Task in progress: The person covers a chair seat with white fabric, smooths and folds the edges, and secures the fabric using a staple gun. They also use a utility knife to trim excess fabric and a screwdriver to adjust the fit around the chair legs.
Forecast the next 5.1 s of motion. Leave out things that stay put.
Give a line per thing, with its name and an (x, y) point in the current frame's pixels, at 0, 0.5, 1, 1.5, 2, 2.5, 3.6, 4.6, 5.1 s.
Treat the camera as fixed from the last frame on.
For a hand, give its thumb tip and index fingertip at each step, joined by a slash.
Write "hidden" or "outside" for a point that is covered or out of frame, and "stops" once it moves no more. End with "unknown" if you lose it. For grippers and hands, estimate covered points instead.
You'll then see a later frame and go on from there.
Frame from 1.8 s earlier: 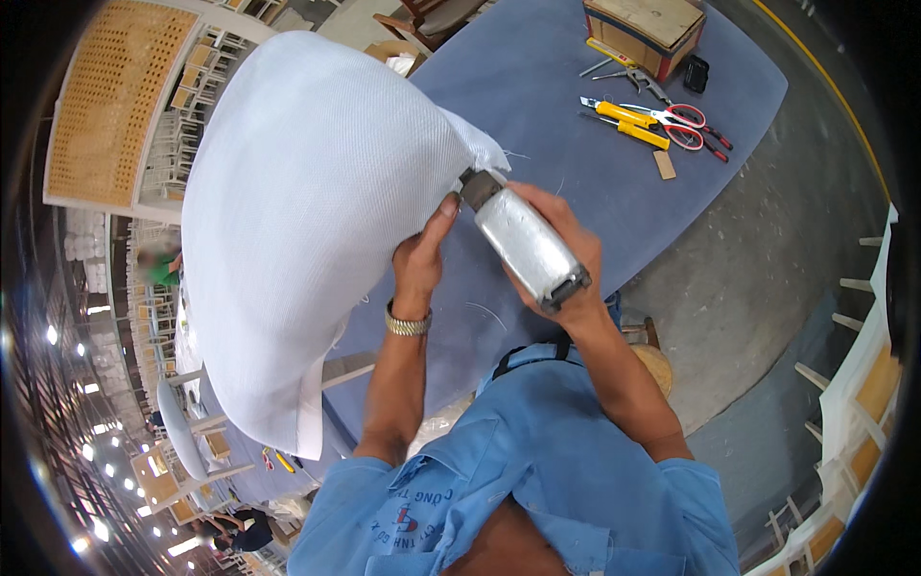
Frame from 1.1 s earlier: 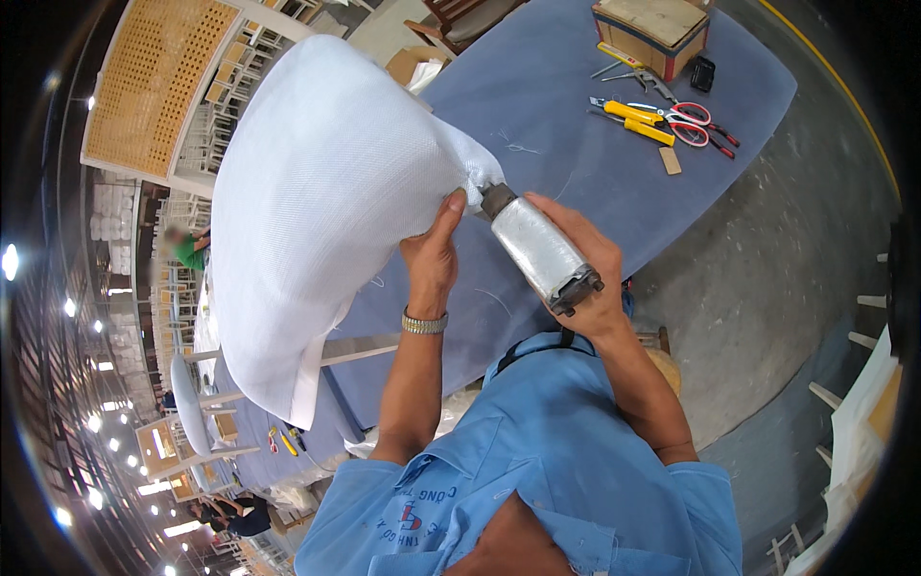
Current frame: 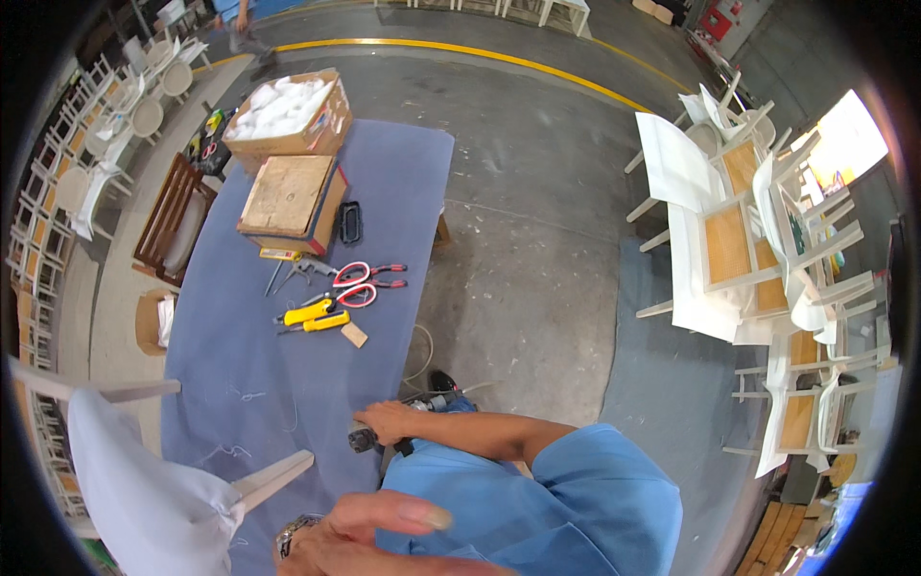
white fabric chair seat cover: (144, 497) (144, 497) (144, 497) (144, 497) (144, 497) (144, 497) (144, 497) outside outside
silver pneumatic staple gun: (386, 426) (383, 433) (385, 439) (379, 434) (382, 413) (326, 377) (325, 395) stops
right hand: (383, 440)/(359, 421) (383, 443)/(363, 430) (383, 445)/(360, 429) (389, 436)/(369, 424) (388, 432)/(366, 407) (329, 394)/(303, 372) (271, 468)/(261, 469) (217, 536)/(227, 547) (294, 479)/(292, 477)

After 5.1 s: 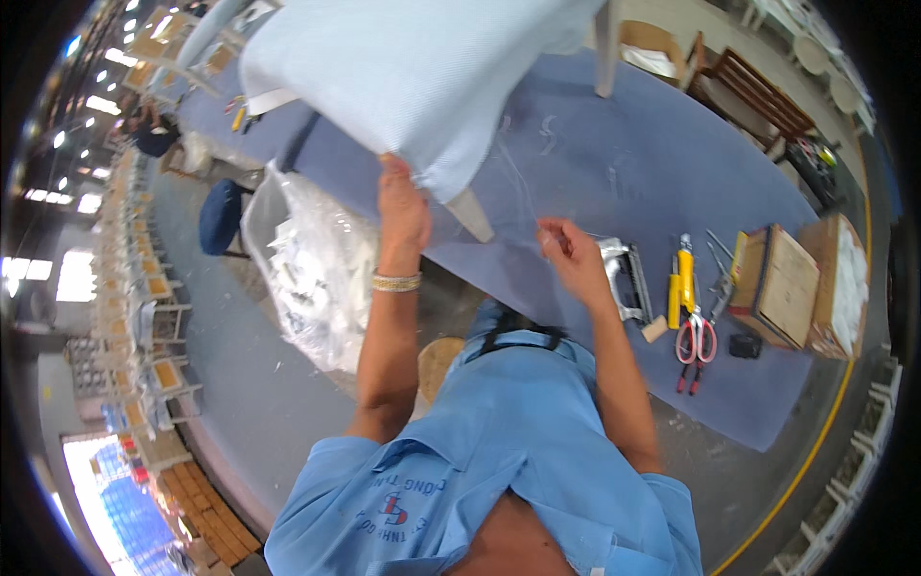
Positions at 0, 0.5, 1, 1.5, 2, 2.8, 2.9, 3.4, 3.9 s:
white fabric chair seat cover: (410, 69) (378, 75) (482, 75) (481, 49) (468, 36) (477, 35) stops
small brown rectangular card: (655, 330) (647, 330) (662, 332) (556, 200) (434, 169) (438, 160) stops
left hand: (377, 154)/(405, 133) (369, 175)/(387, 152) (451, 171)/(444, 151) (451, 169)/(449, 135) (453, 168)/(454, 135) (460, 171)/(454, 133) stops
right hand: (544, 236)/(542, 227) (657, 311)/(660, 313) (661, 329)/(670, 337) (566, 198)/(570, 188) (450, 162)/(465, 157) (450, 154)/(474, 157) stops

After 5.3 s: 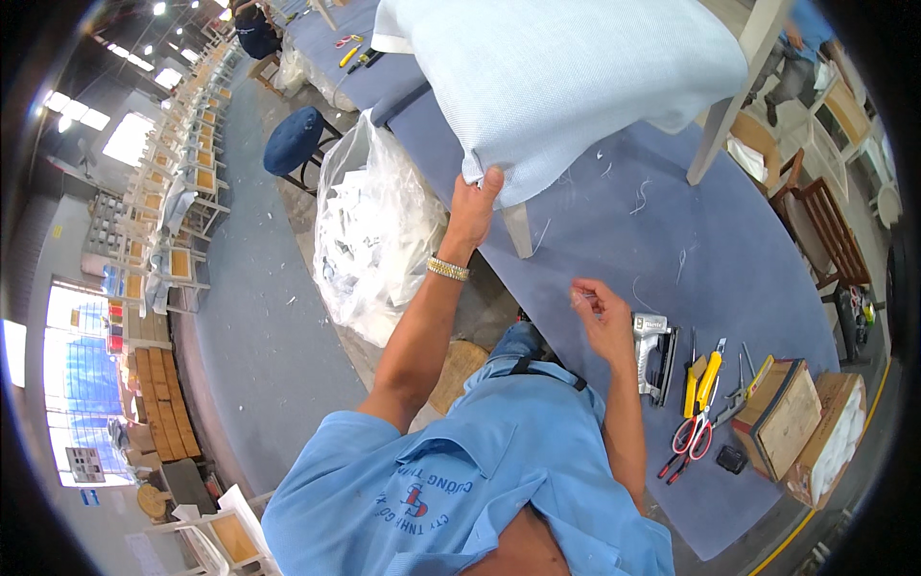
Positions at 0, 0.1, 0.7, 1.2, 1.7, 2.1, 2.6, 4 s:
white fabric chair seat cover: (554, 72) (549, 84) (502, 110) (502, 114) (497, 109) (498, 99) (562, 101) (512, 82)
yellow-handled screwdriver: (691, 392) (691, 392) (691, 392) (691, 392) (691, 392) (691, 392) (678, 391) (584, 284)
left hand: (494, 167)/(498, 150) (484, 170)/(497, 164) (437, 172)/(465, 149) (442, 174)/(457, 152) (464, 190)/(471, 178) (471, 171)/(469, 168) (499, 193)/(500, 172) (416, 168)/(413, 141)
right hand: (578, 295)/(578, 284) (586, 305)/(585, 292) outside/(550, 565) outside/(517, 549) (643, 364)/(648, 358) (690, 400)/(701, 399) (672, 407)/(682, 399) (577, 293)/(596, 284)

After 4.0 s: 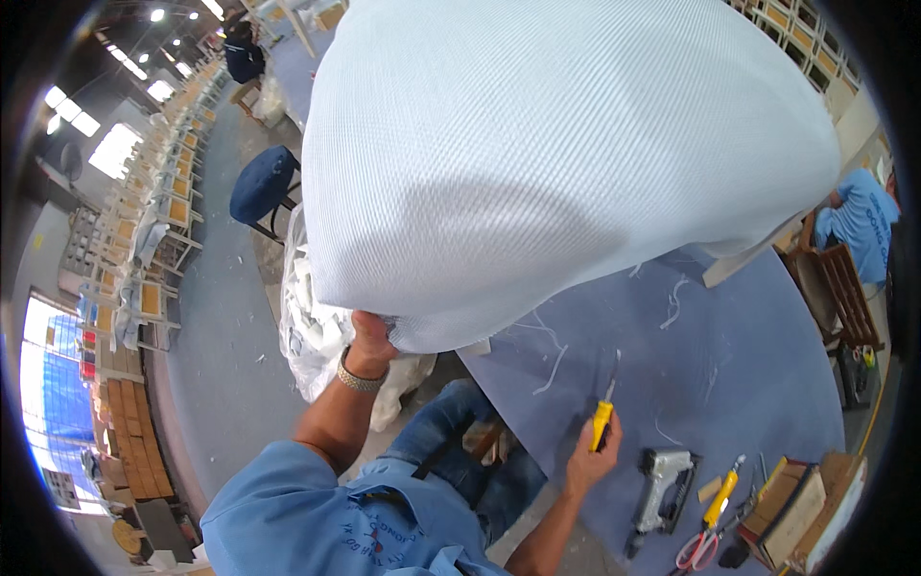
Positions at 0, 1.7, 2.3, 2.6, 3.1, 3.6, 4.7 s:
white fabric chair seat cover: (540, 158) (448, 163) (466, 167) (462, 176) (475, 197) (499, 182) (484, 163)
yellow-handled screwdriver: (602, 420) (491, 445) (483, 441) (487, 435) (504, 390) (508, 353) (486, 355)
left hand: (385, 302)/(382, 247) (432, 312)/(463, 246) (444, 293)/(468, 241) (430, 289)/(458, 258) (416, 298)/(438, 306) (422, 290)/(441, 292) (429, 282)/(457, 258)
right hand: (590, 424)/(612, 411) (539, 459)/(492, 447) (517, 442)/(489, 443) (525, 440)/(488, 436) (523, 381)/(507, 393) (515, 347)/(518, 355) (492, 364)/(502, 329)

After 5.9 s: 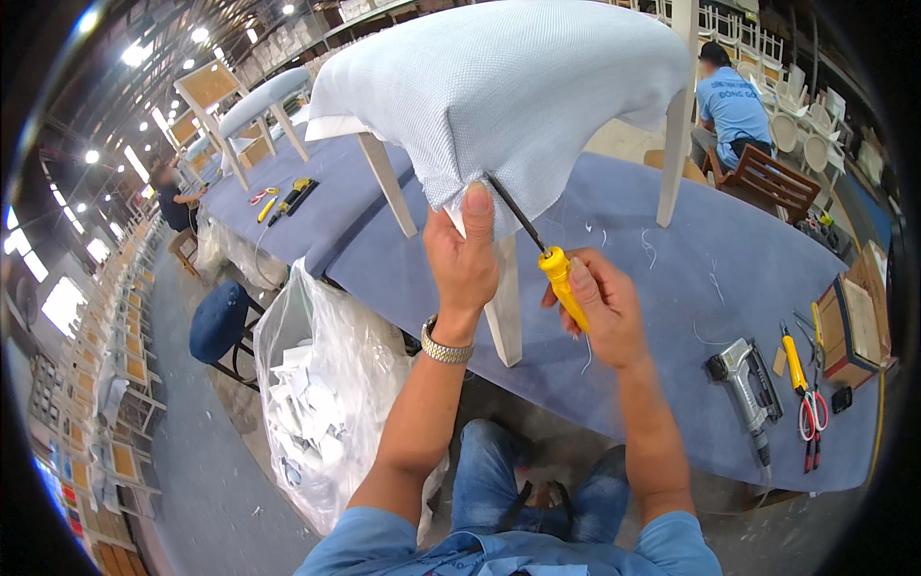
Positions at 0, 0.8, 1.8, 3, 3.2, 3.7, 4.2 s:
white fabric chair seat cover: (497, 86) (497, 86) (524, 89) (508, 66) (487, 59) stops
yellow-handled screwdriver: (557, 271) (536, 278) (595, 488) (682, 345) stops
left hand: (472, 188)/(479, 222) (476, 193)/(486, 210) (521, 198)/(496, 174) (561, 219)/(510, 165) (562, 281)/(527, 238) (653, 380)/(650, 360) (742, 429)/(746, 406)
right hand: (571, 266)/(552, 268) (553, 246)/(521, 296) (590, 495)/(587, 491) (577, 177)/(582, 181) (629, 250)/(635, 258) (495, 504)/(492, 497) outside

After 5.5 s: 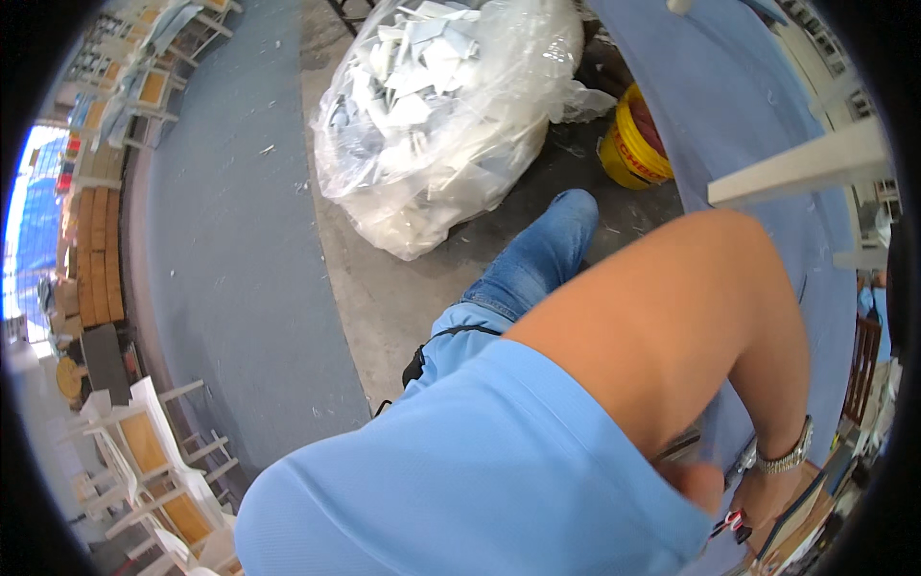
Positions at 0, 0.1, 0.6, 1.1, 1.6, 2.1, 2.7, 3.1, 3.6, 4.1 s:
white padding scrap: hidden hidden hidden (397, 71) (394, 47) (507, 87) (779, 237) (838, 216) hidden hidden
small white padding tuft: hidden hidden hidden hidden hidden hidden hidden (825, 245) (768, 236) (861, 218)
left hand: (750, 545)/(766, 537) (753, 537)/(770, 529) (716, 364)/(723, 351) (403, 77)/(401, 75) (387, 62)/(390, 63) (500, 85)/(504, 86) (780, 251)/(776, 239) (827, 201)/(832, 201) unknown
right hand: outside/(496, 565) outside/(485, 562) (550, 289)/(501, 283) (624, 377)/(636, 380) (610, 402)/(624, 404) (607, 243)/(618, 223) (788, 243)/(790, 247) (822, 251)/(822, 244) (768, 244)/(771, 232) (856, 242)/(857, 222)

